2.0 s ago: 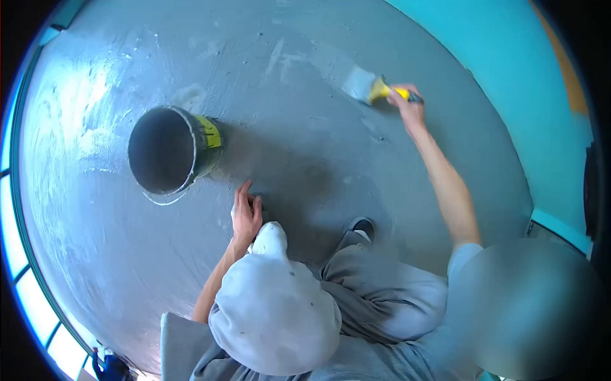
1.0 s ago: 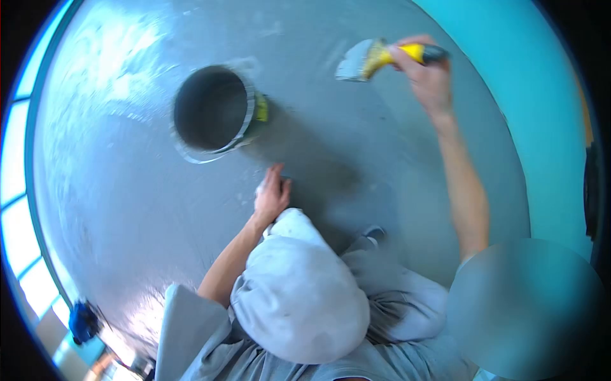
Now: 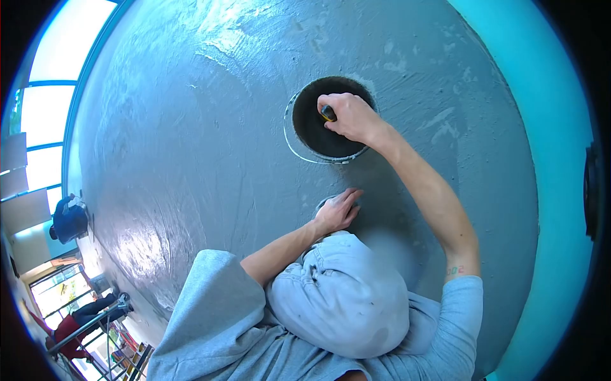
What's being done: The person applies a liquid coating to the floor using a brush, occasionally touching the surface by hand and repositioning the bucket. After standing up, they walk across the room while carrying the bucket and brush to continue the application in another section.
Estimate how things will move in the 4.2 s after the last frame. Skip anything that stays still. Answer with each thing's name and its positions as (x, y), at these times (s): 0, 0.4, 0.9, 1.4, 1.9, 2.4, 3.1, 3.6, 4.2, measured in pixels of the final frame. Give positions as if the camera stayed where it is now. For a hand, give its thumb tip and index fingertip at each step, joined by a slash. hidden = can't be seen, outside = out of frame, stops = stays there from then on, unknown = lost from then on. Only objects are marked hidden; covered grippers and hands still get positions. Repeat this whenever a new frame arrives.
yellow-handled paint brush: (327, 113) (384, 98) (491, 208) (466, 205) (465, 263) (452, 183) (467, 259) (454, 148) (464, 262)
right hand: (326, 120)/(325, 107) (392, 99)/(398, 87) (499, 215)/(505, 213) (463, 205)/(473, 207) (464, 268)/(471, 270) (451, 183)/(455, 178) (466, 258)/(473, 262) (449, 143)/(458, 144) (465, 260)/(472, 261)

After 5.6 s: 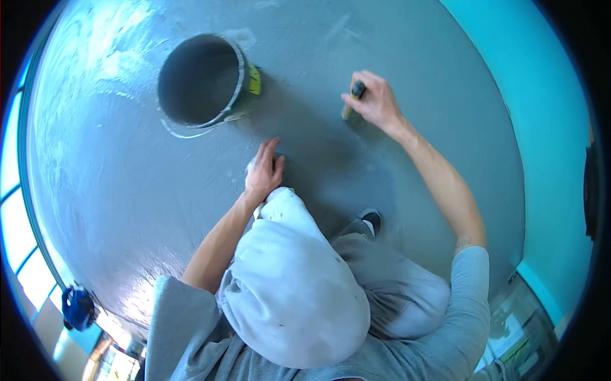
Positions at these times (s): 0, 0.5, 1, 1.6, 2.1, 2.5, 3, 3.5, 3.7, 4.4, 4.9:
yellow-handled paint brush: (352, 99) (208, 43) (190, 88) (221, 9) (343, 26) outside (293, 88) outside (344, 41) (434, 11) (302, 80)
left hand: (279, 158)/(275, 139) (232, 152)/(221, 139) (157, 142)/(158, 134) (170, 127)/(167, 120) (173, 122)/(170, 110) (173, 121)/(173, 111) (174, 120)/(174, 111) (173, 123)/(173, 113) (172, 122)/(174, 112) (177, 127)/(174, 115) (178, 124)/(179, 113)
right hand: (349, 98)/(363, 94) (202, 56)/(219, 28) (203, 87)/(191, 82) (224, 22)/(224, 1) (350, 21)/(351, 14) outside (297, 97)/(291, 92) (411, 4)/outside (351, 38)/(339, 36) (433, 7)/(437, 3) (312, 88)/(297, 83)

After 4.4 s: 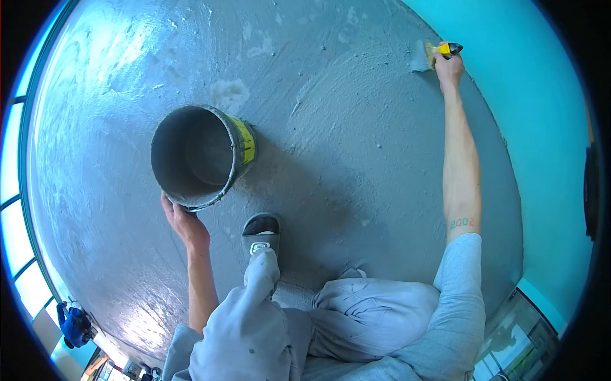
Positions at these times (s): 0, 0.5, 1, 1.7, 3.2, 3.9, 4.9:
yellow-handled paint brush: (434, 53) (297, 152) (445, 70) (317, 163) (439, 110) (415, 104) (166, 155)
dark bucket with yellow label: (202, 156) (208, 157) (205, 157) (209, 158) (178, 168) (176, 173) (171, 174)
left hand: (174, 197)/(171, 182) (175, 194)/(176, 182) (177, 196)/(176, 182) (175, 195)/(177, 183) (179, 198)/(168, 183) (185, 206)/(173, 193) (189, 207)/(177, 183)
right hand: (434, 49)/(438, 44) (307, 160)/(292, 157) (446, 66)/(452, 62) (318, 172)/(317, 160) (444, 108)/(448, 103) (418, 105)/(424, 97) (168, 157)/(163, 144)

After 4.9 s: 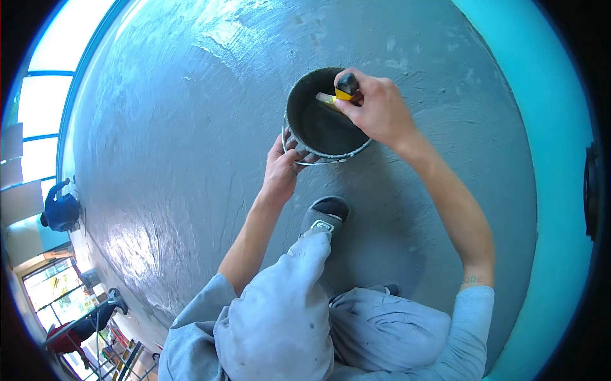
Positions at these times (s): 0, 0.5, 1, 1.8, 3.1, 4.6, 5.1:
yellow-handled paint brush: (339, 95) (335, 102) (453, 130) (428, 202) (427, 182) (427, 251) (426, 134)
right hand: (341, 98)/(342, 86) (338, 106)/(337, 92) (478, 132)/(475, 120) (428, 218)/(438, 211) (427, 190)/(434, 186) (426, 253)/(436, 248) (427, 138)/(434, 134)

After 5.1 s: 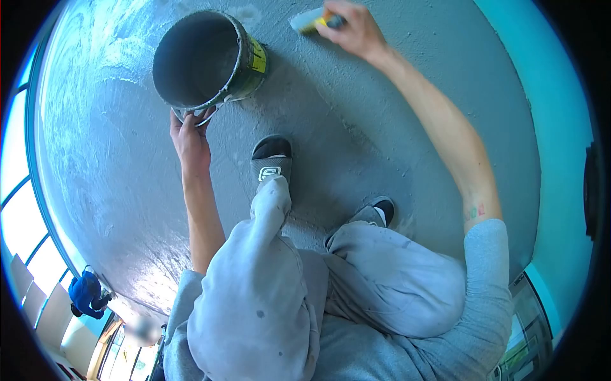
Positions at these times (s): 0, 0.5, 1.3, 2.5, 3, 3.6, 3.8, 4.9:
yellow-handled paint brush: (318, 21) (415, 179) (397, 53) (429, 143) (450, 120) (433, 151) (420, 155) (401, 171)
right hand: (321, 25)/(329, 16) (415, 183)/(421, 172) (405, 60)/(412, 53) (434, 150)/(446, 148) (454, 126)/(464, 127) (435, 161)/(445, 156) (422, 169)/(432, 164) (405, 182)/(414, 175)

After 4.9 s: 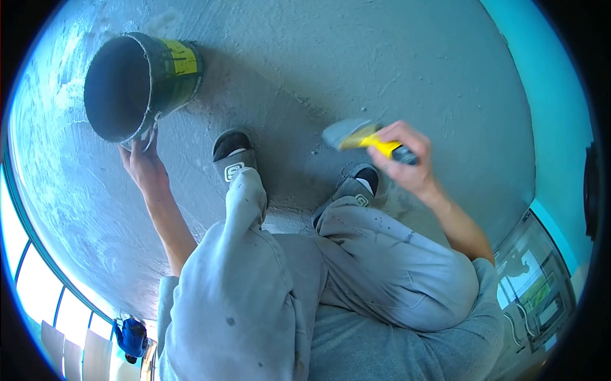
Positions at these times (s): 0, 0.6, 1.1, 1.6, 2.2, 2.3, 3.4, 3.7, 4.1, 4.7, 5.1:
yellow-handled paint brush: (368, 140) (354, 160) (342, 167) (340, 166) (385, 157) (389, 154) outside outside outside (356, 374) (354, 374)
dark bucket with yellow label: (141, 84) (142, 84) (141, 83) (141, 83) (141, 86) (141, 87) (148, 81) (168, 125) (321, 314) (357, 346) (347, 335)
left hand: (136, 134)/(123, 123) (138, 136)/(124, 123) (137, 134)/(125, 124) (137, 134)/(124, 125) (141, 138)/(127, 126) (141, 136)/(128, 123) (84, 86)/(101, 96) (54, 132)/(82, 146) outside/(230, 373) outside/(336, 374) (313, 367)/(326, 352)
right hand: (375, 152)/(384, 142) (361, 176)/(369, 167) (351, 189)/(355, 182) (351, 190)/(354, 183) (398, 177)/(402, 172) (398, 173)/(405, 168) outside outside outside (352, 377)/(355, 378) (349, 379)/(354, 379)

